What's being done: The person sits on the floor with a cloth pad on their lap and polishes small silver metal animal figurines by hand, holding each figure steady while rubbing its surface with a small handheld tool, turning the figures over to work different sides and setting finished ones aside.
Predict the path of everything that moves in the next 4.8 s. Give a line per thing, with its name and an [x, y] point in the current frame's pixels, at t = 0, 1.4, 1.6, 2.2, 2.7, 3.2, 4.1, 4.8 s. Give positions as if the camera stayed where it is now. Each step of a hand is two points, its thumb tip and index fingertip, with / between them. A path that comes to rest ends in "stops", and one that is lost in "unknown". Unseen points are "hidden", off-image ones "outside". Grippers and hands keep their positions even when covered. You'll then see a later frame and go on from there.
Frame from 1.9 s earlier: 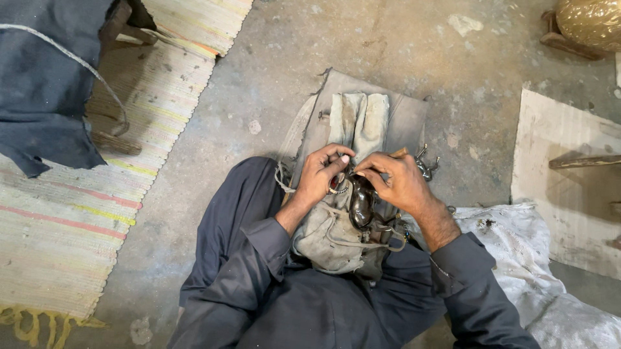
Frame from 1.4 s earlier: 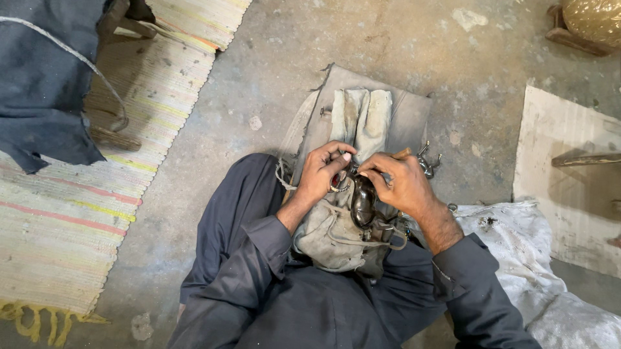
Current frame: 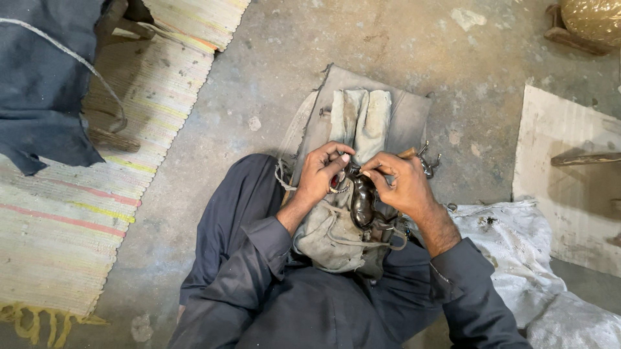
large dark polished metal horned animal figurine: [362, 202] [371, 208] [372, 209] [377, 212] [388, 216] [397, 225] stops
thin wooden-handled metal tool: [391, 162] [410, 198] [410, 197] [415, 207] [428, 223] [441, 220] [442, 223] [441, 228]
left hand: [347, 158]/[352, 153] [352, 175]/[360, 163] [352, 175]/[360, 164] [365, 184]/[368, 162] [389, 177]/[393, 169] [408, 172]/[427, 169] stops
right hand: [367, 171]/[367, 168] [382, 195]/[383, 189] [381, 196]/[383, 193] [392, 204]/[393, 199] [407, 214]/[410, 211] [417, 210]/[420, 208] [417, 215]/[420, 214] [414, 221]/[418, 216]

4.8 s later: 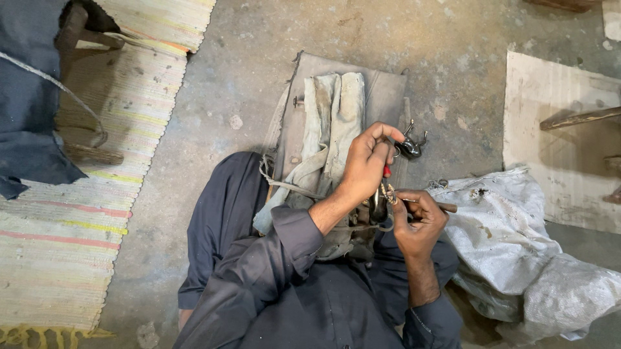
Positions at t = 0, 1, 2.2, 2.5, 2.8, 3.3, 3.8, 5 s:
large dark polished metal horned animal figurine: [378, 204] [373, 199] [376, 196] [375, 197] [359, 194] [353, 200] stops
thin wooden-handled metal tool: [422, 203] [418, 195] [418, 206] [415, 201] [398, 207] [396, 198] [387, 182] [387, 186]
left hand: [383, 147]/[400, 140] [368, 143]/[382, 136] [372, 137]/[385, 131] [370, 138]/[383, 132] [349, 149]/[358, 142] [339, 153]/[346, 169] [339, 153]/[345, 169] [338, 158]/[341, 173]
right hand: [395, 198]/[398, 193] [392, 190]/[395, 188] [390, 197]/[393, 194] [390, 194]/[395, 192] [376, 200]/[380, 198] [371, 196]/[372, 191] [363, 184]/[364, 179] [364, 194]/[365, 190]

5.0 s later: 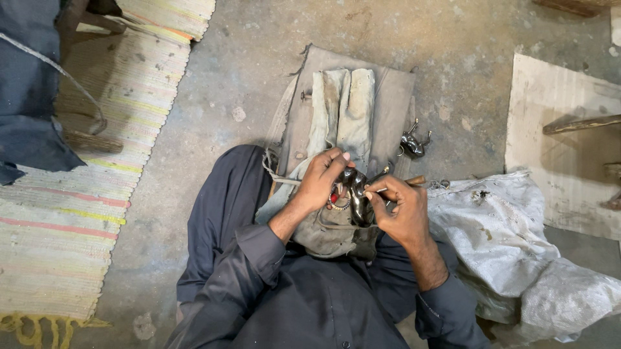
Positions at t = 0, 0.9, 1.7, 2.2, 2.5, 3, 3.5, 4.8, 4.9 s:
large dark polished metal horned animal figurine: [358, 200] [368, 193] [344, 185] stops
thin wooden-handled metal tool: [394, 185] [397, 184] [379, 175] [403, 186] [392, 174] [392, 168] [390, 179] [388, 192] [388, 193]
left hand: [345, 155]/[347, 171] [345, 222]/[351, 199] [330, 199]/[355, 155] [330, 187]/[350, 148] [332, 186]/[351, 148] [331, 185]/[350, 148] [335, 186]/[350, 149] stops
right hand: [370, 193]/[371, 189] [375, 193]/[372, 186] [350, 184]/[353, 171] [381, 181]/[391, 170] [369, 171]/[371, 166] [367, 165]/[369, 162] [367, 177]/[366, 172] [366, 189]/[366, 184] [366, 190]/[366, 186]

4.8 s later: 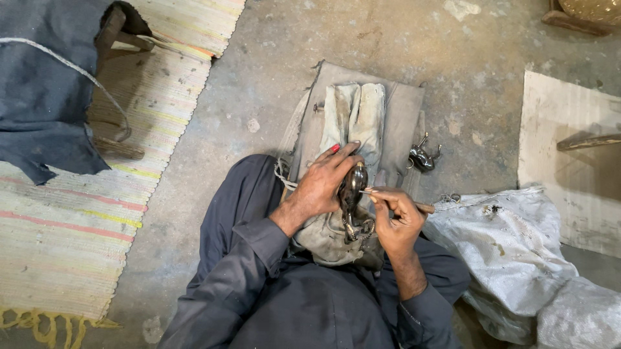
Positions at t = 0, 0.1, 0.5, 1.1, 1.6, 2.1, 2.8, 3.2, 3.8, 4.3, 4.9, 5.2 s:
thin wooden-handled metal tool: [398, 201] [398, 202] [396, 205] [394, 207] [399, 186] [397, 182] [396, 200] [393, 204] [393, 207] [415, 192] [412, 169] [412, 166]
right hand: [377, 197]/[376, 193] [377, 199]/[376, 195] [374, 202]/[375, 198] [370, 207]/[370, 204] [375, 183]/[377, 178] [370, 179]/[374, 176] [373, 197]/[373, 190] [371, 200]/[370, 193] [372, 207]/[368, 199] [390, 187]/[391, 181] [387, 167]/[389, 162] [386, 166]/[389, 161]

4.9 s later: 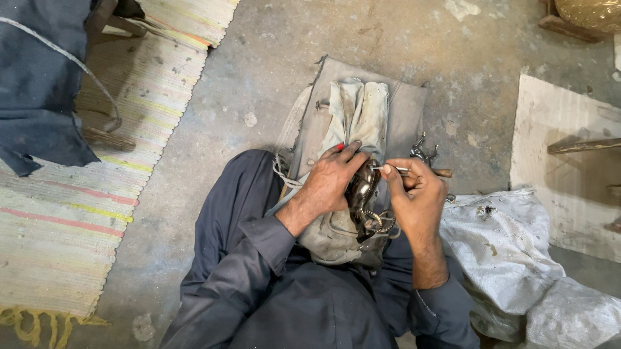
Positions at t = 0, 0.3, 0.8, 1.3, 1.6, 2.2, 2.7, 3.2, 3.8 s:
large dark polished metal horned animal figurine: [362, 192] [362, 193] [361, 194] [361, 195] [361, 194] [360, 194] [360, 195] [361, 193] [338, 197]
thin wooden-handled metal tool: [412, 171] [412, 168] [410, 179] [406, 194] [406, 196] [404, 199] [402, 201] [398, 203] [399, 191]
left hand: [347, 195]/[367, 155] [348, 195]/[368, 154] [343, 198]/[366, 160] [341, 198]/[365, 160] [342, 197]/[367, 159] [343, 198]/[366, 159] [341, 198]/[366, 160] [343, 195]/[366, 157] [338, 196]/[353, 165]
right hand: [388, 167]/[390, 163] [386, 167]/[390, 162] [383, 178]/[386, 174] [382, 189]/[383, 185] [382, 190]/[384, 185] [381, 196]/[381, 191] [381, 200]/[379, 193] [374, 204]/[373, 200] [373, 187]/[375, 182]

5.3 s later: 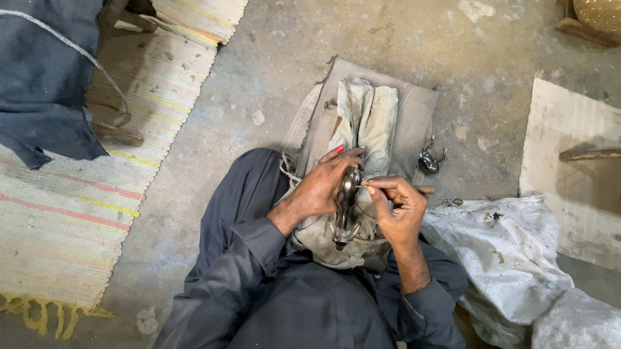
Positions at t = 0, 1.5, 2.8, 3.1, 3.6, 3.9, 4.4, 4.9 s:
thin wooden-handled metal tool: [395, 188] [390, 200] [393, 180] [393, 179] [394, 183] [392, 190] [387, 197] [386, 203]
right hand: [370, 187]/[372, 183] [367, 198]/[369, 195] [375, 177]/[376, 175] [375, 175]/[375, 173] [372, 184]/[374, 182] [370, 191]/[373, 188] [366, 197]/[369, 195] [364, 203]/[368, 202]

